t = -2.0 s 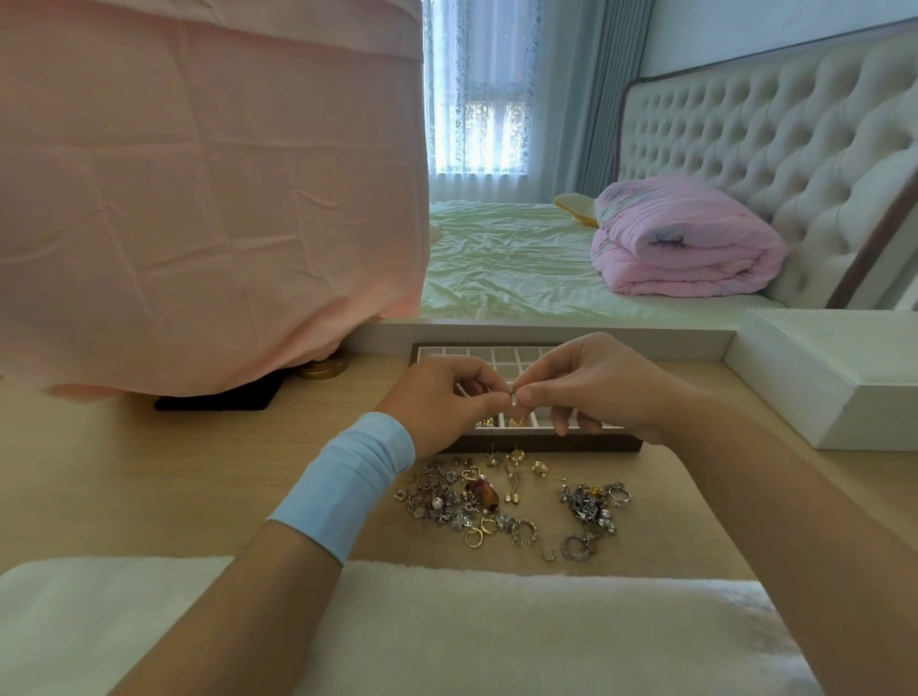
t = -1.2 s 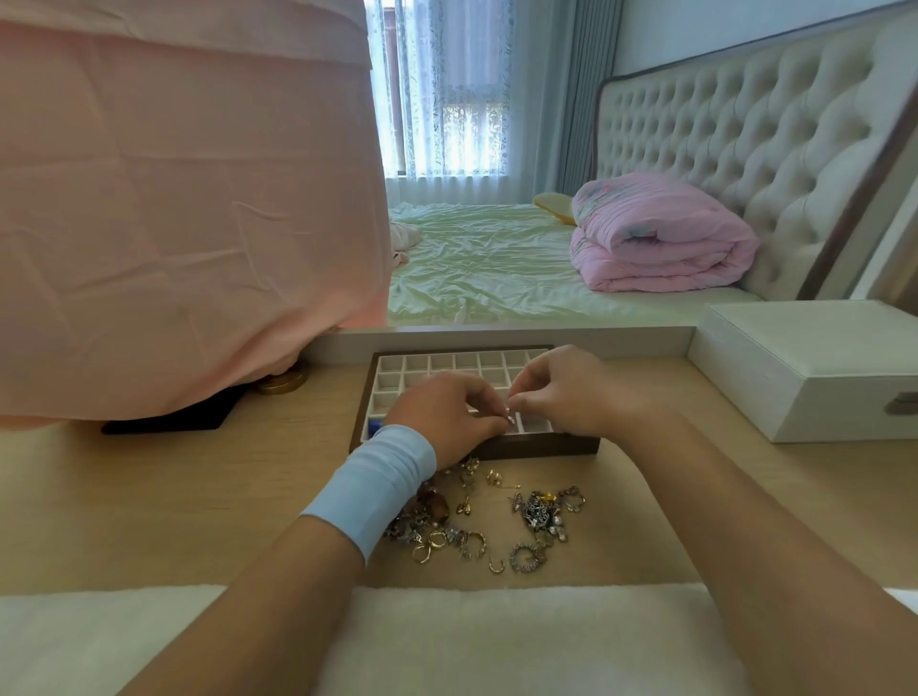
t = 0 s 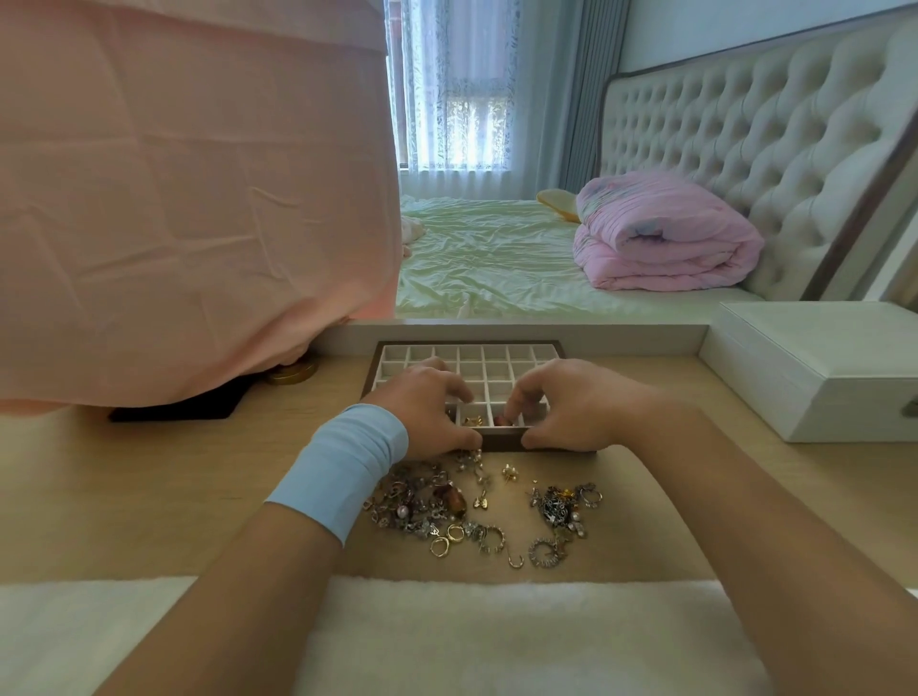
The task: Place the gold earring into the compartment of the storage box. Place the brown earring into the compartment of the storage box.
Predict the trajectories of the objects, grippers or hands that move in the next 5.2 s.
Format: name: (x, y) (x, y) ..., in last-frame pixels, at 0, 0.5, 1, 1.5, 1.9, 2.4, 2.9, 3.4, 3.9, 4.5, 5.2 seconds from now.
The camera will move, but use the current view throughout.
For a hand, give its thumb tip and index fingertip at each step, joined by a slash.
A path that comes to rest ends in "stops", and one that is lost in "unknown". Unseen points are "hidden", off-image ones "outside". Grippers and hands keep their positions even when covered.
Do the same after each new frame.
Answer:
brown amber earring: (452, 499) (452, 499) (446, 484) (463, 383) (470, 395) (458, 421) stops
left hand: (483, 436)/(476, 397) (435, 447)/(434, 406) (438, 407)/(447, 389) (450, 380)/(450, 378) (465, 423)/(468, 425) (442, 411)/(444, 405) (449, 416)/(457, 413) (450, 416)/(460, 415) (450, 412)/(452, 418) (454, 417)/(462, 423) (450, 413)/(464, 415)
right hand: (515, 440)/(501, 421) (461, 446)/(459, 436) (435, 478)/(440, 479) (466, 377)/(457, 380) (472, 388)/(469, 385) (450, 406)/(446, 399) (460, 407)/(464, 411) (456, 414)/(460, 415) (451, 414)/(451, 410) (466, 382)/(462, 383) (464, 398)/(464, 406)

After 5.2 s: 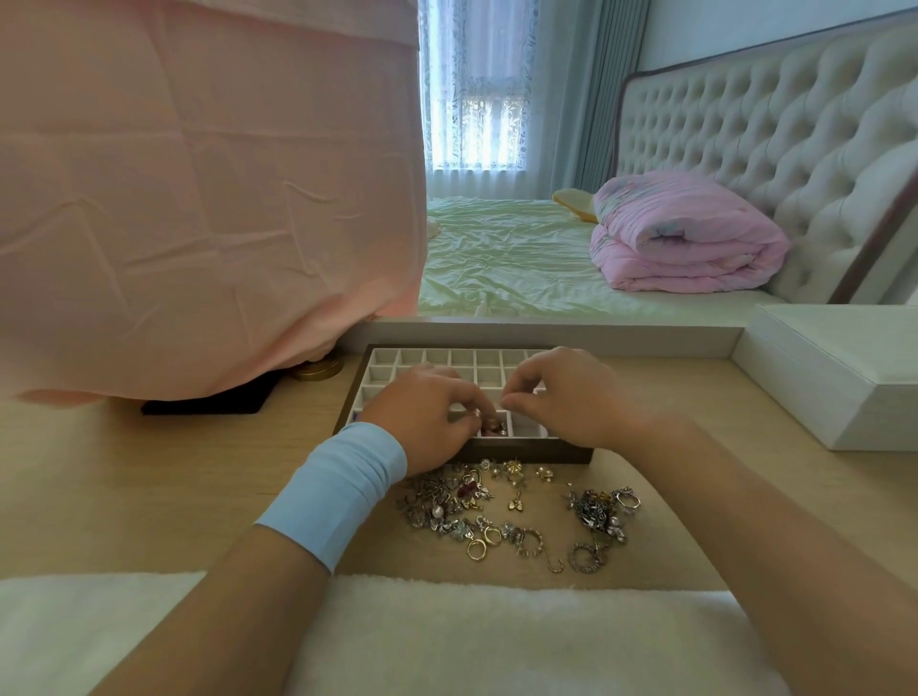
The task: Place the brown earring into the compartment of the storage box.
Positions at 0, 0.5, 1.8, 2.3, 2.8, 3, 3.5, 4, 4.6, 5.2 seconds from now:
gold cluster earring: (514, 468) (514, 468) (520, 422) (520, 423) (521, 419) (522, 422) stops
gold stud earring: (545, 474) (545, 474) (545, 474) (545, 474) (545, 474) (545, 474) (545, 474) (543, 476) (515, 379) (519, 388)
left hand: (483, 412)/(498, 414) (502, 440)/(509, 427) (504, 421)/(508, 420) (519, 438)/(517, 410) (521, 439)/(517, 421) (518, 436)/(529, 420) (518, 436)/(522, 420) (518, 434)/(518, 418) (522, 389)/(510, 379) (511, 370)/(514, 376)
right hand: (497, 398)/(497, 405) (520, 448)/(513, 443) (512, 414)/(511, 417) (514, 407)/(515, 407) (523, 399)/(522, 407) (521, 407)/(520, 414) (528, 406)/(525, 400) (541, 481)/(533, 471) (512, 384)/(510, 386) (521, 382)/(524, 386)

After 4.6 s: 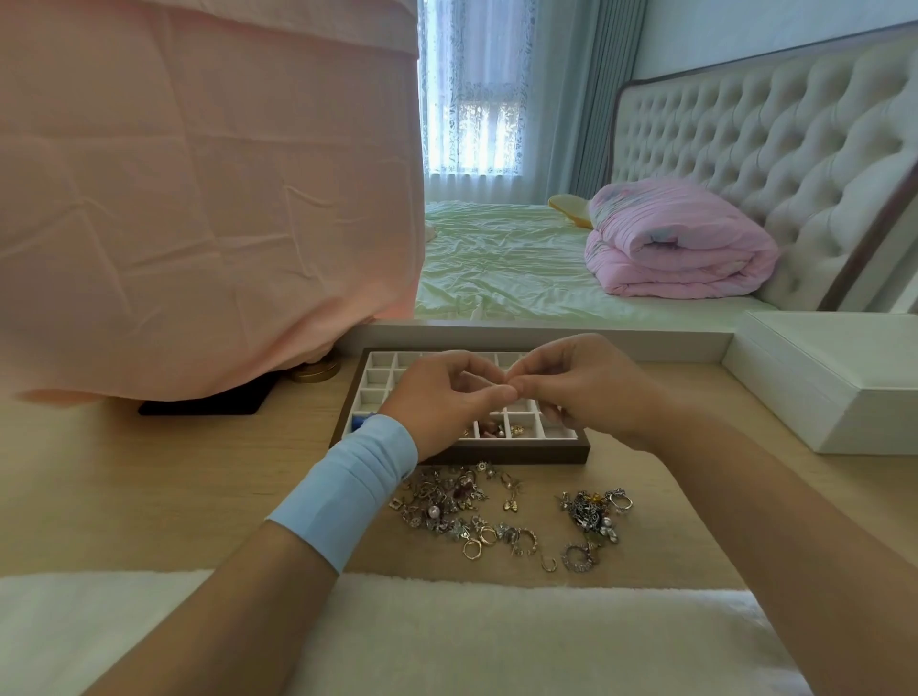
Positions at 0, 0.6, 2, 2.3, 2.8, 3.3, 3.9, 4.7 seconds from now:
small silver pearl earring: (509, 484) (509, 484) (509, 485) (504, 467) (510, 388) (556, 398) (553, 421) (553, 428)
left hand: (517, 391)/(506, 382) (507, 374)/(509, 379) (486, 440)/(492, 436) (489, 434)/(499, 427) (516, 401)/(509, 393) (516, 412)/(528, 398) (539, 440)/(556, 412) (490, 430)/(493, 413)
right hand: (508, 387)/(506, 389) (517, 385)/(520, 389) (514, 494)/(498, 477) (502, 465)/(504, 461) (513, 381)/(514, 384) (552, 383)/(546, 383) (546, 406)/(540, 407) (531, 400)/(531, 394)

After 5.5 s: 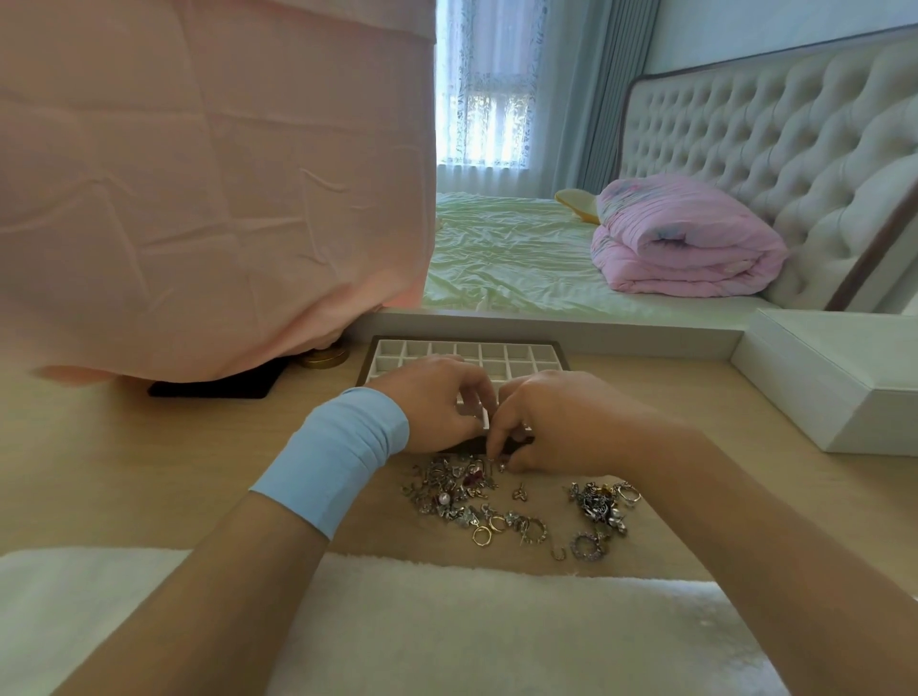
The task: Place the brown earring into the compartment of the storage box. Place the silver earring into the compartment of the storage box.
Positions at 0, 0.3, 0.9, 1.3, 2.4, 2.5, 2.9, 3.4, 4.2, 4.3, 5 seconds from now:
small silver stud earring: (498, 461) (503, 463) (526, 363) (569, 409) (559, 419) hidden hidden hidden hidden hidden hidden
silver earring with white bead: (574, 491) (574, 491) (574, 491) (574, 491) (574, 491) (574, 491) (574, 491) (562, 467) (506, 394) (500, 382) (439, 352)
left hand: (486, 422)/(500, 410) (491, 423)/(502, 415) (529, 372)/(523, 368) (536, 417)/(540, 398) (526, 438)/(521, 390) (529, 439)/(526, 393) (553, 443)/(551, 436) (557, 467)/(560, 449) (501, 399)/(503, 388) (495, 385)/(495, 378) (438, 354)/(443, 346)
right hand: (501, 466)/(481, 458) (505, 463)/(498, 464) (533, 374)/(529, 362) (569, 401)/(561, 401) (555, 411)/(550, 413) (556, 412)/(550, 412) (567, 475)/(573, 465) (554, 460)/(576, 466) (513, 380)/(502, 399) (512, 383)/(496, 388) (446, 353)/(441, 353)

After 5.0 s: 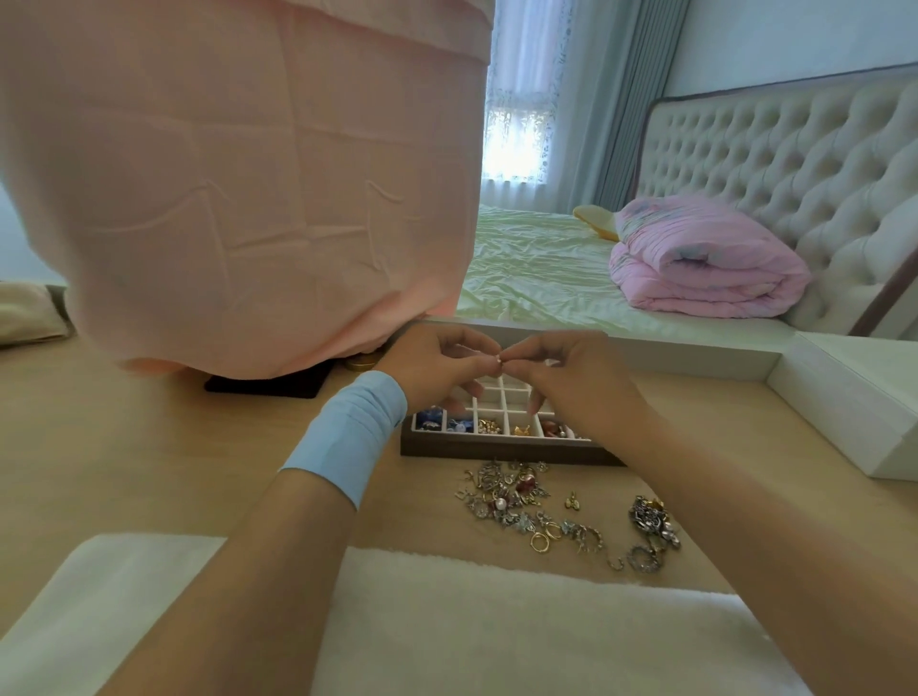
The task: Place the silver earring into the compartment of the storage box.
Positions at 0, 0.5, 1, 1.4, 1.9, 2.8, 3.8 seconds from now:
silver earring with white bead: (499, 360) (445, 388) (421, 394) hidden hidden (429, 401) (429, 401)
gold earring with large pearl: (501, 505) (501, 505) (501, 505) (501, 505) (500, 504) (488, 431) (487, 399)
left hand: (496, 362)/(499, 355) (415, 362)/(423, 352) (412, 393)/(420, 379) (416, 385)/(424, 374) (496, 435)/(510, 436) (493, 454)/(492, 445) (484, 405)/(484, 394)
right hand: (503, 362)/(500, 362) (443, 371)/(443, 377) (424, 381)/(425, 392) (431, 367)/(430, 364) (506, 498)/(491, 490) (502, 434)/(494, 430) (495, 398)/(492, 393)

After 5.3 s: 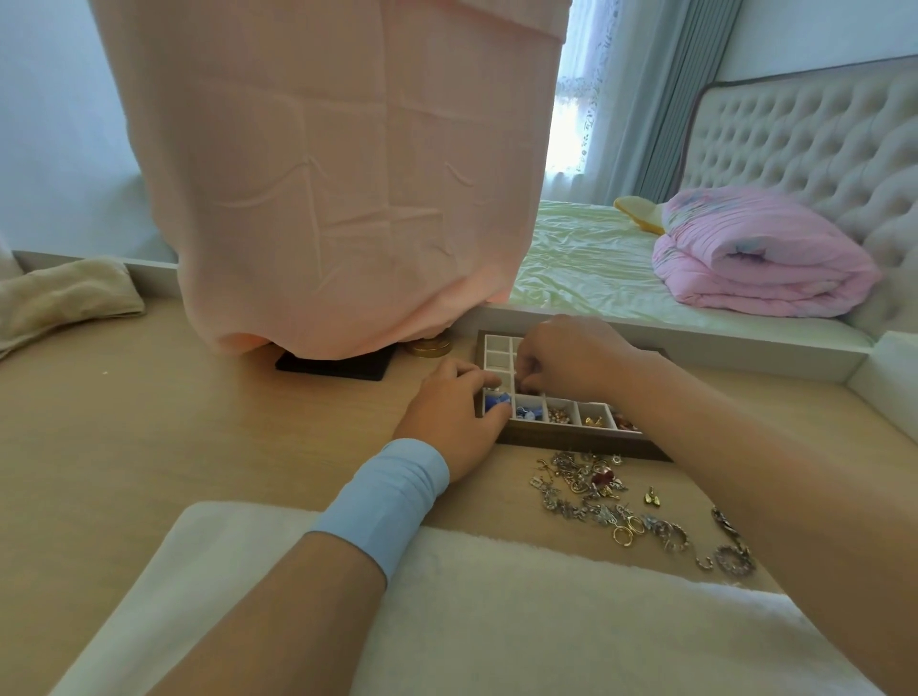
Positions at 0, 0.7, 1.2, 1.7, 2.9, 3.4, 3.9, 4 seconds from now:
red gem earring: (604, 476) (604, 476) (601, 476) (586, 429) (507, 341) (498, 342) stops
left hand: (507, 400)/(501, 371) (506, 398)/(504, 369) (596, 465)/(599, 457) (590, 449)/(587, 428) (505, 330)/(516, 320) (493, 337)/(504, 331) (501, 345)/(506, 335) (505, 345)/(508, 336)
right hand: (521, 377)/(522, 379) (524, 372)/(525, 372) (613, 472)/(592, 460) (599, 420)/(596, 425) (536, 369)/(530, 367) (516, 375)/(517, 379) (515, 381)/(519, 387) (517, 384)/(519, 389)

